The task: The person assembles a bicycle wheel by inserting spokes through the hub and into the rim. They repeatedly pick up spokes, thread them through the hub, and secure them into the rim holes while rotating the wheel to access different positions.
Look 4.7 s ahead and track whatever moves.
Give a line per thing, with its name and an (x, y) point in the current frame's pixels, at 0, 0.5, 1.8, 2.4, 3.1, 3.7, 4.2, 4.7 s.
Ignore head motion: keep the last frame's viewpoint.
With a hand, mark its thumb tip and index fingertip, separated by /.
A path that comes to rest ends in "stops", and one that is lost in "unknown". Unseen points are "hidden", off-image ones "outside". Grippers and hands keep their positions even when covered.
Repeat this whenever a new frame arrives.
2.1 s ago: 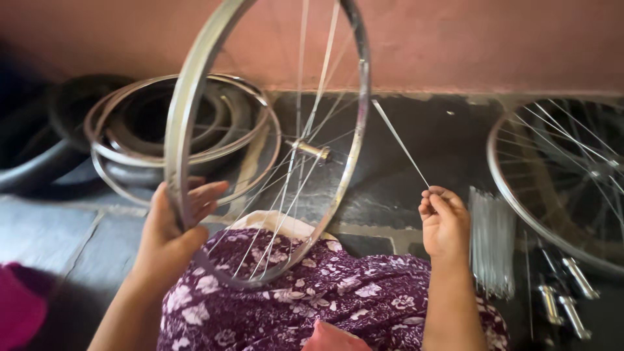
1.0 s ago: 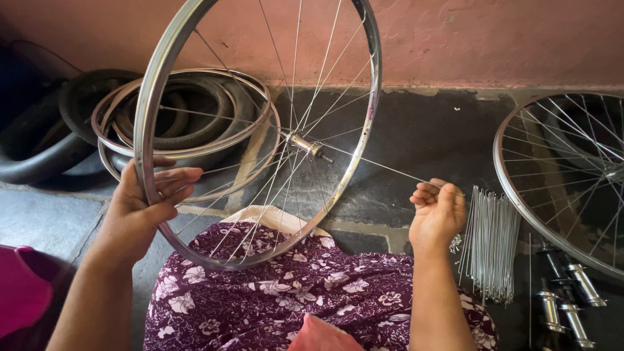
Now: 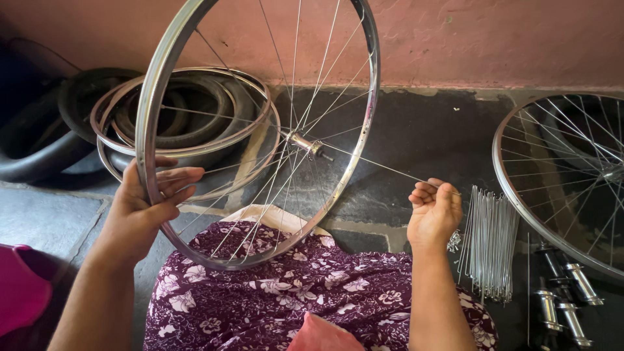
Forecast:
partly laced bicycle wheel: (285, 135) (291, 134) (306, 150) (299, 147) (298, 147) (299, 143) (303, 144) (298, 144)
thin metal spoke: (388, 169) (360, 164) (288, 141) (277, 96) (286, 90) hidden hidden hidden
left hand: (175, 214)/(172, 160) (186, 220)/(181, 167) (234, 116)/(236, 116) (282, 38)/(247, 41) (277, 35)/(286, 37) (204, 163)/(232, 135) (248, 194)/(249, 152) (237, 212)/(247, 195)
right hand: (449, 185)/(435, 182) (411, 187)/(402, 183) (333, 163)/(352, 150) (321, 161)/(331, 152) (320, 163)/(329, 153) (334, 154)/(328, 145) (323, 156)/(319, 151) (321, 175)/(321, 151)

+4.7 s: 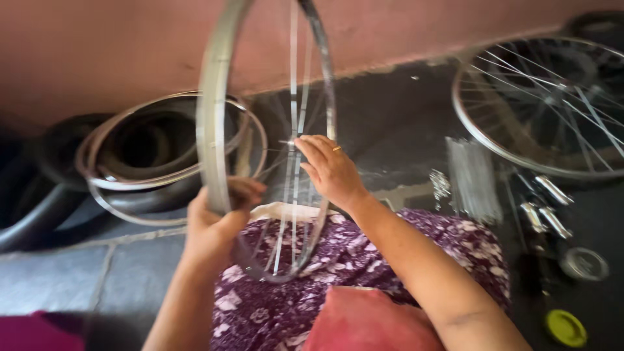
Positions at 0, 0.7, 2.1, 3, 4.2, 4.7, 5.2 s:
partly laced bicycle wheel: (283, 140) (276, 138) (314, 135) (324, 136) (307, 142) (303, 144) (301, 144)
small silver spoke nipple: hidden hidden hidden (346, 270) (366, 173) (363, 171) (357, 172)
left hand: (245, 215)/(251, 196) (205, 231)/(212, 210) (360, 186)/(353, 176) (349, 186)/(356, 181) (359, 172)/(365, 172) stops
right hand: (309, 165)/(303, 143) (437, 186)/(434, 179) (344, 279)/(341, 271) (351, 275)/(350, 268) (377, 178)/(373, 169) (368, 176)/(365, 169) (362, 177)/(359, 169)

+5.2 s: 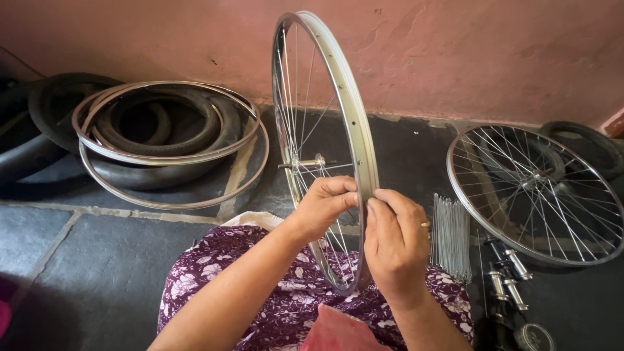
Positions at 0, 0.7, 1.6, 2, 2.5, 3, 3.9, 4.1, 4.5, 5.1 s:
small silver spoke nipple: (369, 200) (366, 206) (359, 209) (358, 210) (358, 212) (357, 210) (355, 208) (356, 210) (356, 210) hidden
left hand: (360, 200)/(366, 199) (360, 201)/(371, 203) (358, 205)/(365, 209) (358, 206)/(365, 210) (357, 209)/(365, 205) (353, 212)/(353, 211) (343, 179)/(342, 169) (348, 172)/(354, 170) (345, 171)/(351, 170) (340, 162)/(353, 157)
right hand: (371, 206)/(372, 198) (373, 222)/(366, 207) (348, 276)/(376, 251) (346, 278)/(373, 252) (345, 280)/(371, 253) (343, 280)/(370, 252) (342, 278)/(369, 250) (342, 277)/(370, 249) (343, 278)/(370, 250) (339, 270)/(364, 237)

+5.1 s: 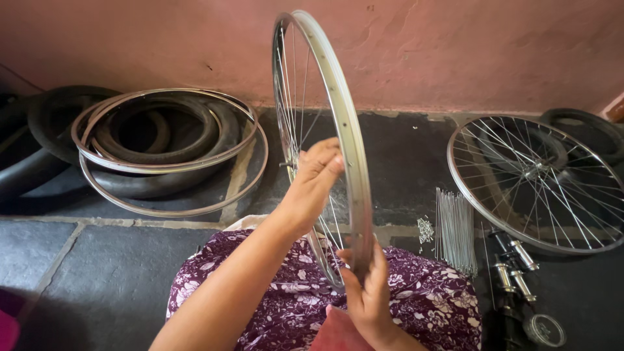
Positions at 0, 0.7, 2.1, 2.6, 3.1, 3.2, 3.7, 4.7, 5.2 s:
partly laced bicycle wheel: (318, 156) (287, 153) (242, 160) (258, 157) (288, 157) (286, 155) (271, 149) (280, 150) (280, 150)
thin metal spoke: hidden hidden hidden hidden (407, 168) (395, 164) (370, 183) (366, 185) (365, 185)
left hand: (339, 161)/(352, 155) (250, 234)/(244, 203) (167, 267)/(147, 225) (200, 277)/(160, 219) (213, 253)/(194, 191) (202, 242)/(187, 184) (168, 212)/(148, 148) (176, 216)/(160, 153) (175, 219)/(160, 154)
right hand: (344, 270)/(367, 235) (317, 303)/(309, 279) (443, 250)/(447, 249) (442, 228)/(444, 223) (422, 189)/(420, 182) (427, 186)/(420, 180) (411, 192)/(400, 190) (403, 194)/(393, 192) (403, 194)/(392, 191)

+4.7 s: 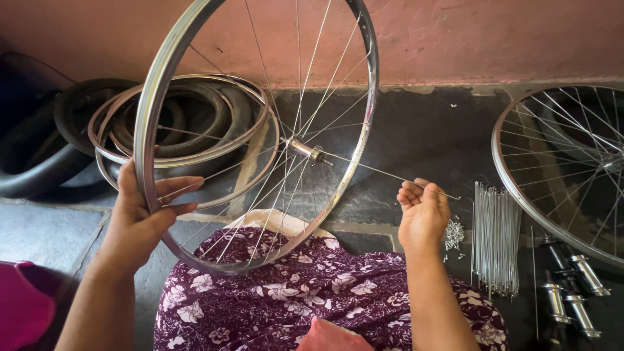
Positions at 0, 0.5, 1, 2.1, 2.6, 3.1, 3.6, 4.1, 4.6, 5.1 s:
partly laced bicycle wheel: (282, 138) (281, 139) (283, 140) (305, 148) stops
thin metal spoke: (389, 175) (388, 174) (365, 173) (328, 153) (270, 137) (276, 100) hidden hidden hidden hidden
left hand: (171, 213)/(150, 149) (171, 215)/(150, 150) (177, 217)/(154, 156) (282, 138)/(285, 137) (210, 118)/(216, 121) (280, 61)/(248, 52) (271, 67)/(287, 61) (252, 216)/(234, 168) (247, 223)/(253, 190) (248, 226)/(253, 191)
right hand: (433, 186)/(422, 182) (433, 185)/(421, 182) (410, 187)/(399, 185) (335, 160)/(357, 146) (329, 161)/(342, 147) (326, 163)/(335, 151) (330, 163)/(337, 148) (332, 155)/(330, 149) (333, 158)/(328, 153) (336, 160)/(331, 155)

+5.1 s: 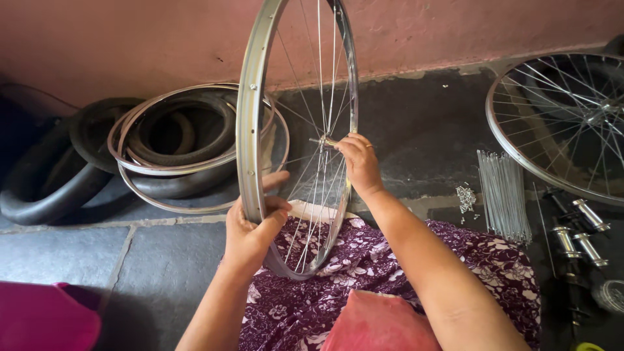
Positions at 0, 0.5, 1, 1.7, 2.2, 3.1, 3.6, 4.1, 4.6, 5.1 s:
partly laced bicycle wheel: (314, 139) (308, 140) (310, 134) (307, 127) (324, 135) (372, 133) (352, 136) (346, 137) stops
small silver spoke nipple: hidden hidden hidden hidden hidden (389, 278) (413, 264) (414, 204) (397, 188) (397, 192)
left hand: (281, 214)/(280, 182) (275, 222)/(284, 212) (256, 223)/(265, 201) (241, 195)/(256, 155) (353, 202)/(354, 193) (405, 217)/(408, 213) (400, 194)/(403, 193) (391, 191)/(399, 189) (392, 190)/(396, 187) (390, 191)/(400, 182)
right hand: (343, 149)/(338, 146) (341, 155)/(335, 140) (480, 196)/(475, 188) (459, 187)/(457, 186) (375, 276)/(372, 271) (391, 282)/(389, 276) (417, 258)/(417, 255) (423, 208)/(422, 197) (401, 199)/(400, 189) (403, 208)/(397, 197)

